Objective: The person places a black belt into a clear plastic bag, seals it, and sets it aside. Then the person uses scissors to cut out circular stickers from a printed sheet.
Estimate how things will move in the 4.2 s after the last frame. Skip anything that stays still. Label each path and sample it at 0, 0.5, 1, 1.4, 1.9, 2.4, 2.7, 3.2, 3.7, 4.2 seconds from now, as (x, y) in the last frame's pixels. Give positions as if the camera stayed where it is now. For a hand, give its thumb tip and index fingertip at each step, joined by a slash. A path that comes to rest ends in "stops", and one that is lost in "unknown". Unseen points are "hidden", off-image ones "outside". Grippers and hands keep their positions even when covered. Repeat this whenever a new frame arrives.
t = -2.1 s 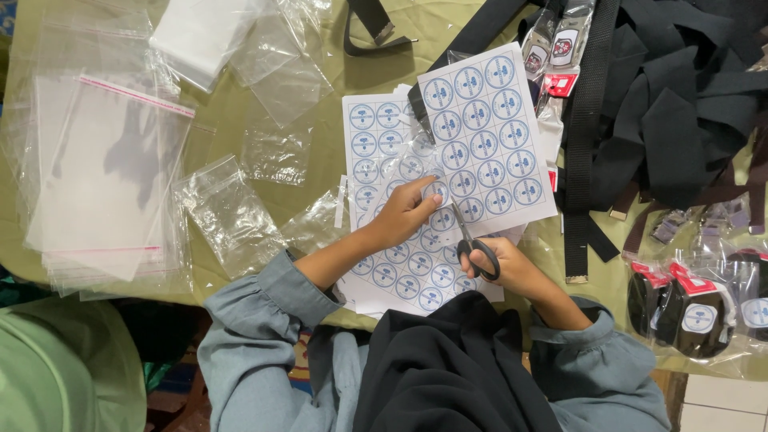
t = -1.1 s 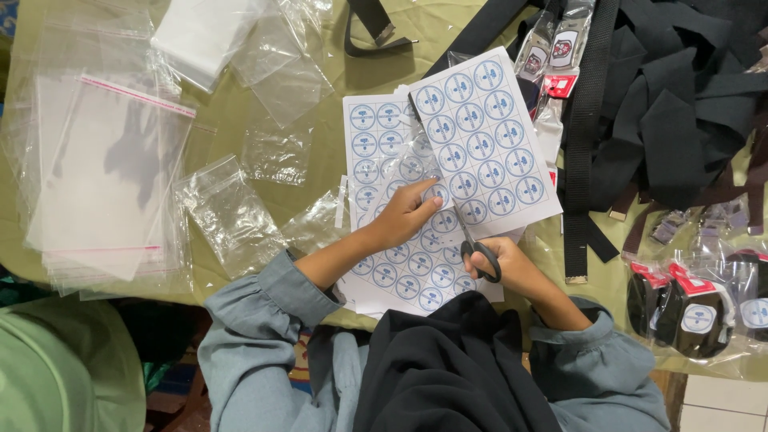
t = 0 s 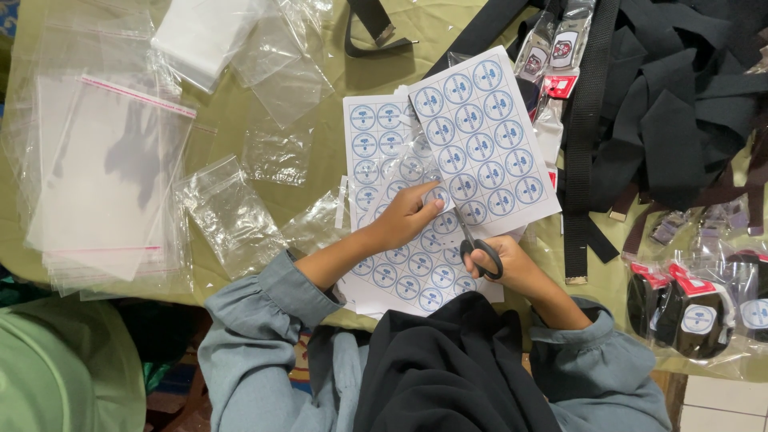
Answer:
black-handled scissors: (472, 245) (490, 275) (473, 245) stops
partly cut sheet of blue round stickers: (485, 143) (501, 163) (504, 154) (495, 152) (498, 151) (489, 142) (488, 142) (492, 150) (495, 158) (503, 162)
left hand: (442, 199)/(440, 219) (447, 201)/(437, 219) (437, 186)/(431, 213) (440, 186)/(438, 206) (439, 195)/(436, 215) (439, 198)/(438, 213) (439, 199)/(439, 213) (444, 199)/(440, 215) (450, 203)/(450, 192) (440, 191)/(452, 176)
right hand: (464, 248)/(468, 269) (516, 293)/(471, 306) (476, 250)/(461, 267) (471, 247)/(460, 268) (469, 246)/(458, 264) (464, 245)/(460, 269) (463, 245)/(463, 271) (466, 246)/(463, 270) (470, 244)/(452, 277) (484, 238)/(449, 267)

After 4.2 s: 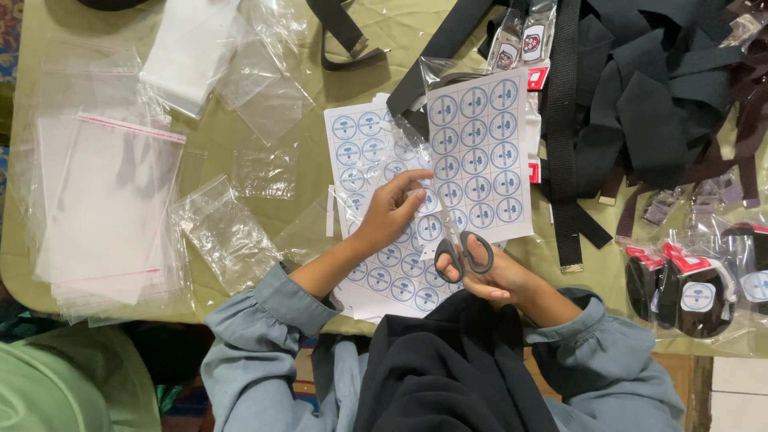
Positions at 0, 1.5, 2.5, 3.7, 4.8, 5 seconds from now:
partly cut sheet of blue round stickers: (479, 157) (498, 166) (484, 162) (476, 155) (472, 152) (468, 155)
left hand: (421, 192)/(431, 176) (431, 201)/(437, 186) (430, 197)/(435, 203) (426, 197)/(432, 204) stops
right hand: (470, 234)/(439, 266) (452, 238)/(447, 261) (444, 247)/(441, 262) (444, 245)/(444, 262) (448, 242)/(448, 259) (449, 241)/(449, 258)

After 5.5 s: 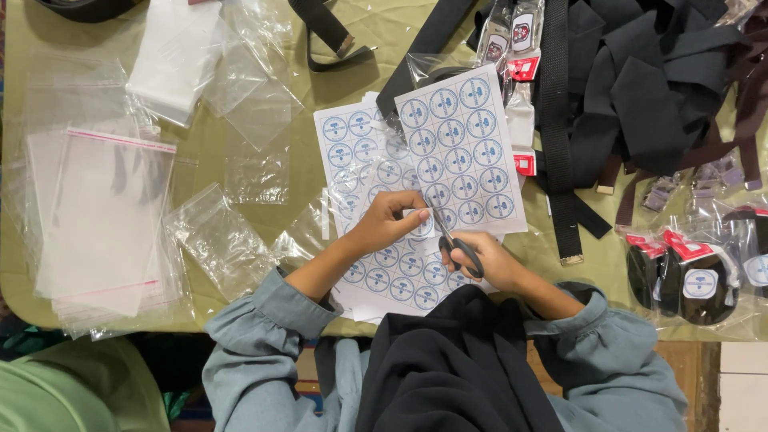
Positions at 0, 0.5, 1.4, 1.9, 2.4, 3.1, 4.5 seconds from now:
single blue round sticker: (419, 222) (417, 219) (415, 207) (417, 197) (418, 196) (418, 195) (425, 206)
left hand: (430, 208)/(426, 219) (427, 205)/(424, 217) (422, 196)/(424, 203) (427, 207)/(421, 198) (428, 206)/(422, 203) (428, 206)/(422, 203) (426, 211)/(409, 228)

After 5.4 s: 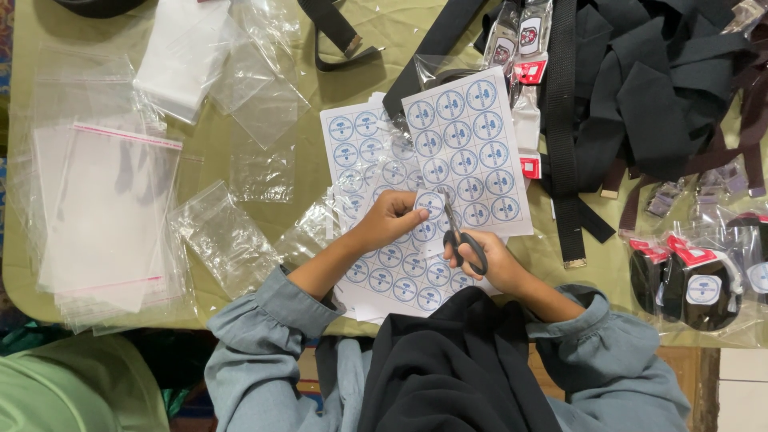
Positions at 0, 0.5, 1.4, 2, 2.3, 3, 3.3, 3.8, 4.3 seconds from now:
left hand: (430, 211)/(414, 228) (429, 204)/(416, 224) (423, 194)/(418, 190) (430, 201)/(423, 204) (428, 200)/(421, 210) (430, 202)/(420, 213) (430, 201)/(421, 214) (425, 196)/(418, 209) (418, 188)/(427, 202)

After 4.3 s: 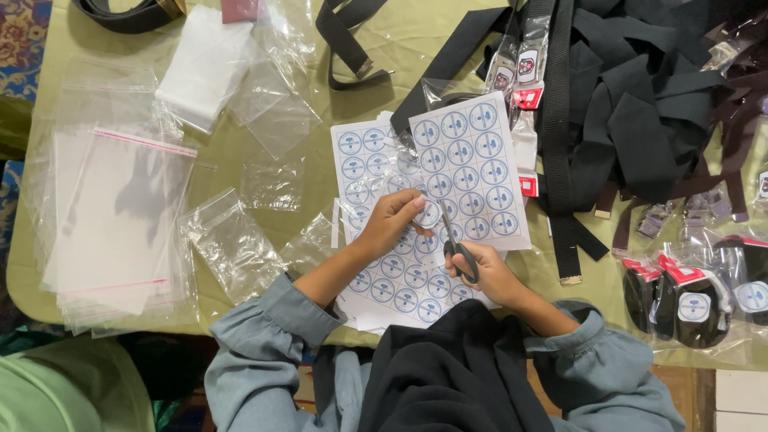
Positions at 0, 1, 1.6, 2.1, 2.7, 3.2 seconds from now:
left hand: (424, 199)/(432, 213) (433, 213)/(430, 215) (435, 219)/(429, 229) (435, 216)/(431, 227) (426, 207)/(427, 217) (427, 204)/(429, 209)

